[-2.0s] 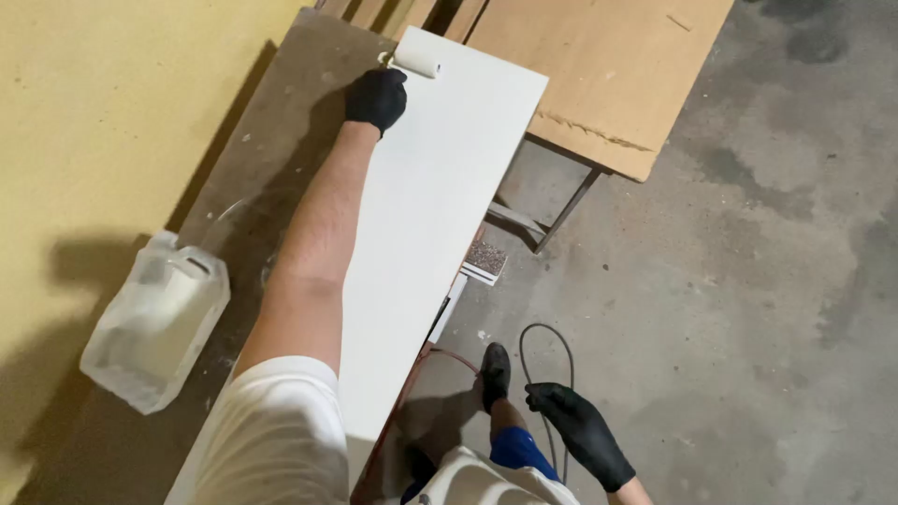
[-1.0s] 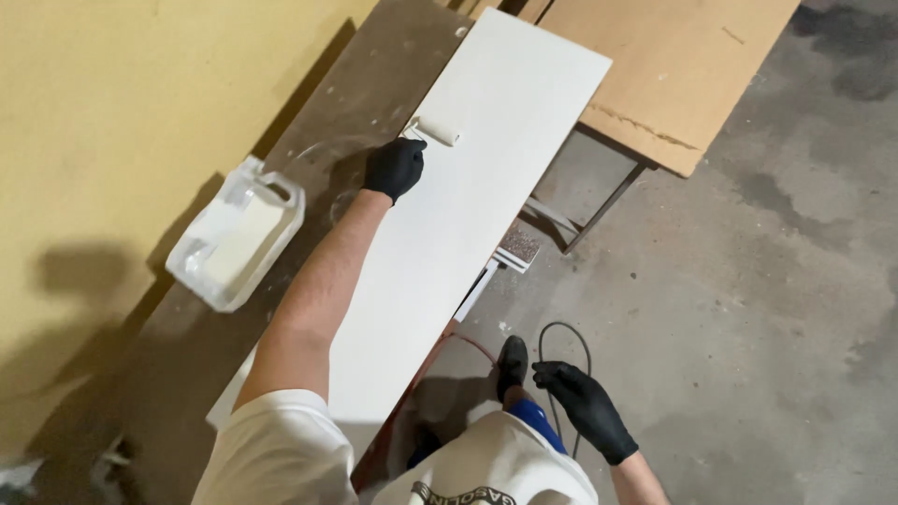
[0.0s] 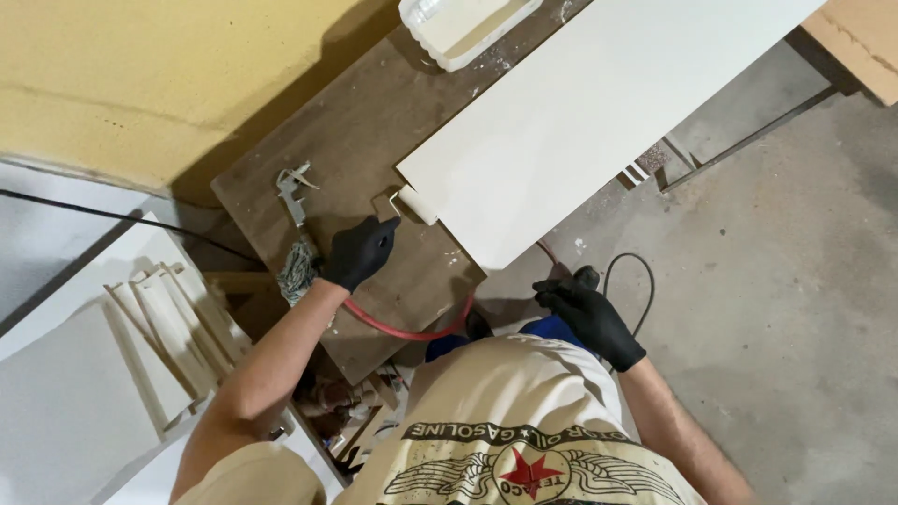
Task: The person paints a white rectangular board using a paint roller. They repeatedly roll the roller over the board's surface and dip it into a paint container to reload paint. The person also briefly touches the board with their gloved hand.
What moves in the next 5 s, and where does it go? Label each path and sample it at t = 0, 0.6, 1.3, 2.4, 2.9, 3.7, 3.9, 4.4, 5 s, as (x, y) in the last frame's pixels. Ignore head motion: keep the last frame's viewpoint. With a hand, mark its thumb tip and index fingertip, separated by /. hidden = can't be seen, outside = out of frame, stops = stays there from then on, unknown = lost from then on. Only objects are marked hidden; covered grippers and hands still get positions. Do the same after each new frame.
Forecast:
small white paint roller: (410, 206) (473, 160) outside outside (548, 92) (433, 225) (451, 203) (569, 93) outside
left hand: (388, 232)/(402, 222) (450, 181)/(462, 177) outside outside (526, 114)/(536, 110) (404, 251)/(419, 242) (429, 230)/(440, 222) (545, 112)/(557, 108) outside
right hand: (543, 297)/(534, 287) (567, 289)/(557, 279) (703, 236)/(689, 228) (738, 246)/(722, 234) (629, 294)/(623, 275) (561, 318)/(560, 305) (568, 312)/(566, 303) (624, 278)/(618, 272) (742, 252)/(721, 246)

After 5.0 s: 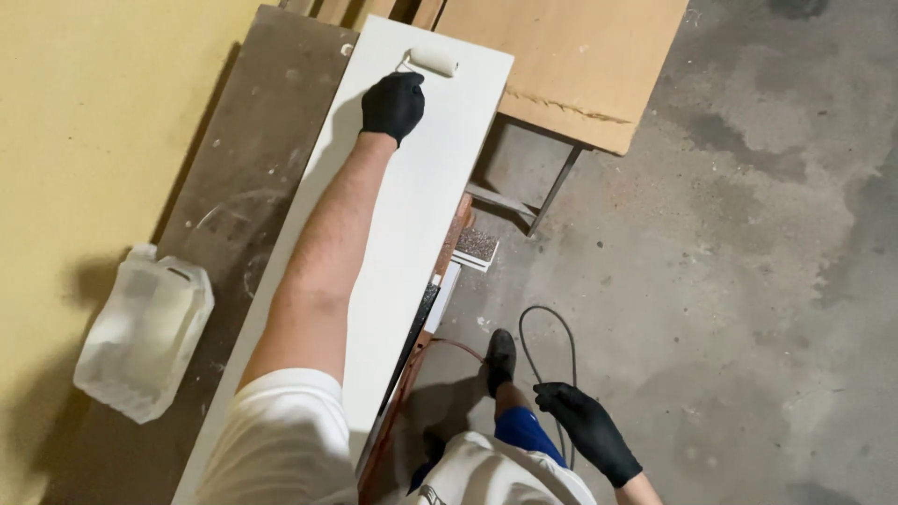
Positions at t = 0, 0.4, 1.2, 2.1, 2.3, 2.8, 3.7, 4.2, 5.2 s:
small white paint roller: (425, 63) (449, 25) (347, 258) outside outside (324, 359) (452, 49) (445, 81) (295, 499)
left hand: (414, 91)/(423, 80) (432, 51)/(443, 41) (339, 288)/(346, 272) outside outside (313, 392)/(326, 376) (441, 79)/(449, 67) (439, 106)/(446, 98) outside
right hand: (553, 400)/(537, 391) (563, 390)/(548, 382) (496, 470)/(489, 438) outside outside outside/(442, 503) (542, 355)/(531, 345) (539, 367)/(531, 352) outside

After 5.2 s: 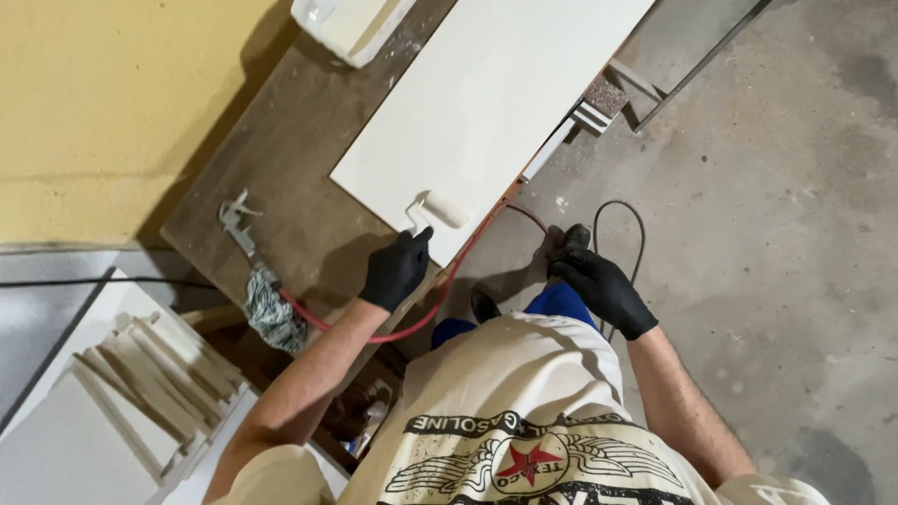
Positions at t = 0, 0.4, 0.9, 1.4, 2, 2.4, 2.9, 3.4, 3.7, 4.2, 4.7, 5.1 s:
small white paint roller: (436, 212) (420, 251) (473, 175) (614, 2) outside outside (554, 62) (430, 226) (420, 252) (448, 200) (458, 190) (397, 253)
left hand: (422, 250)/(432, 230) (393, 289)/(408, 273) (455, 208)/(467, 193) (597, 27)/(604, 20) outside outside (535, 93)/(545, 81) (412, 262)/(423, 245) (396, 289)/(408, 269) (438, 237)/(447, 219) (447, 225)/(457, 208) (377, 300)/(384, 278)
right hand: (549, 260)/(555, 248) (534, 274)/(537, 265) (561, 264)/(565, 253) (645, 216)/(643, 203) (700, 206)/(688, 196) (704, 200)/(689, 191) (627, 246)/(624, 229) (567, 309)/(554, 286) (550, 308)/(547, 291) (548, 304)/(548, 289) (554, 294)/(556, 278) (527, 299)/(530, 285)

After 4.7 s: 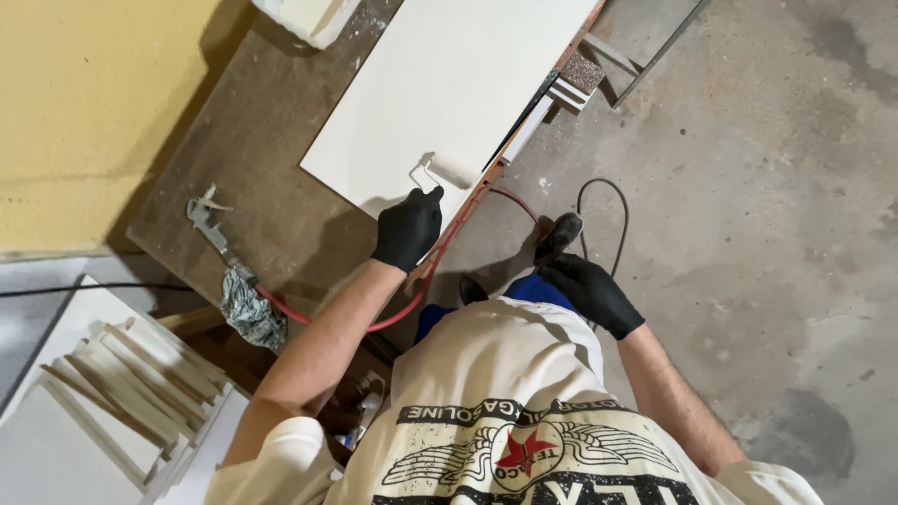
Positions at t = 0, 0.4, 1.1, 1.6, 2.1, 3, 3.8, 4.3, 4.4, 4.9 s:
small white paint roller: (442, 173) (384, 239) (456, 156) outside outside outside outside outside outside outside
left hand: (434, 209)/(442, 191) (368, 288)/(373, 266) (445, 216)/(425, 177) (315, 51)/(282, 51) (322, 35)/(290, 25) stops
right hand: (545, 270)/(546, 255) (518, 276)/(520, 263) (440, 212)/(445, 193) outside outside outside outside outside outside outside

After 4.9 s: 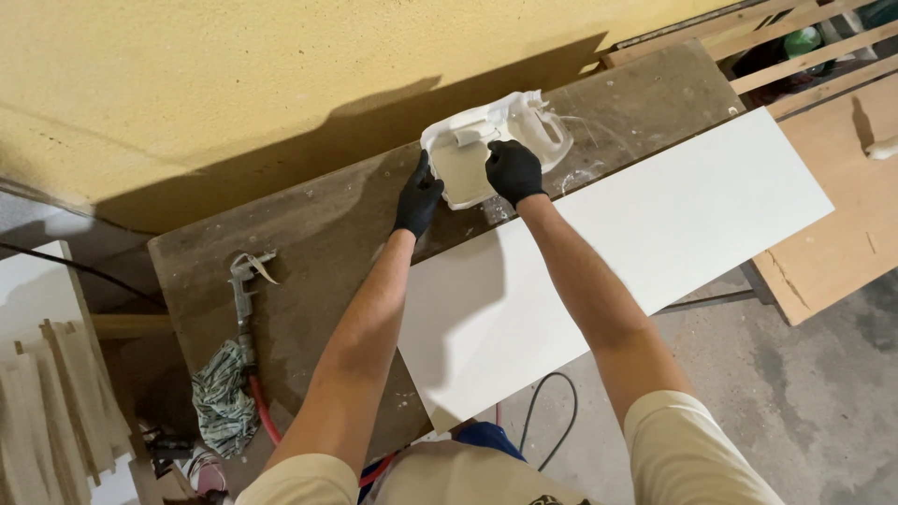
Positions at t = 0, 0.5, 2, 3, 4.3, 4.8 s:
small white paint roller: (476, 136) (472, 125) (499, 224) (408, 368) (471, 362) (450, 373)
left hand: (443, 179)/(425, 155) (443, 181)/(425, 158) (448, 279)/(448, 278) (372, 398)/(373, 387) (440, 388)/(459, 373) (420, 403)/(438, 385)
right hand: (491, 155)/(487, 145) (491, 151)/(486, 140) (496, 272)/(496, 263) (521, 498)/(523, 486) outside/(528, 496) outside/(533, 502)

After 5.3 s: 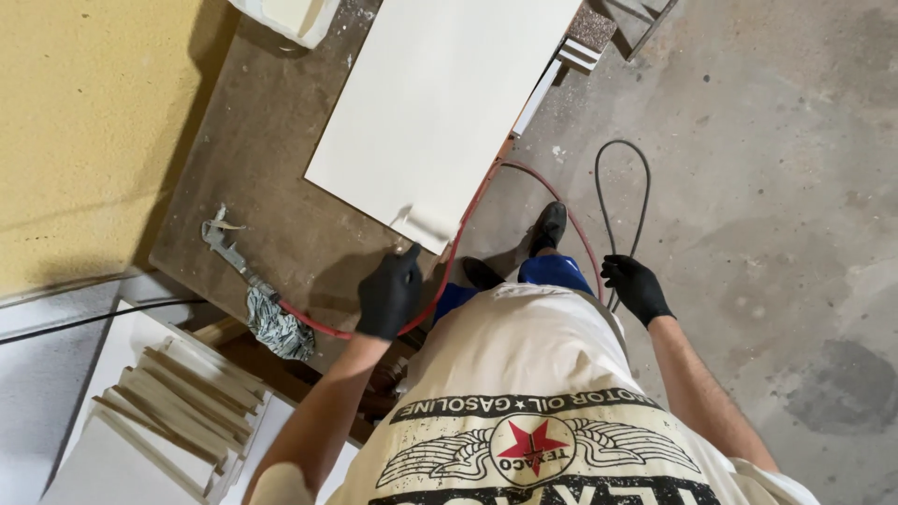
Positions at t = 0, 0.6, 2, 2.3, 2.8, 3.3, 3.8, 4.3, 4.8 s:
small white paint roller: (421, 229) (341, 167) (364, 67) outside outside outside outside outside outside
left hand: (415, 268)/(420, 246) (325, 211)/(335, 189) (342, 93)/(353, 94) outside outside outside outside outside outside
right hand: (610, 272)/(603, 257) (614, 268)/(604, 249) (623, 259)/(616, 234) (662, 236)/(648, 220) (694, 198)/(677, 191) (672, 162)/(657, 160) (678, 145)/(662, 139) outside outside

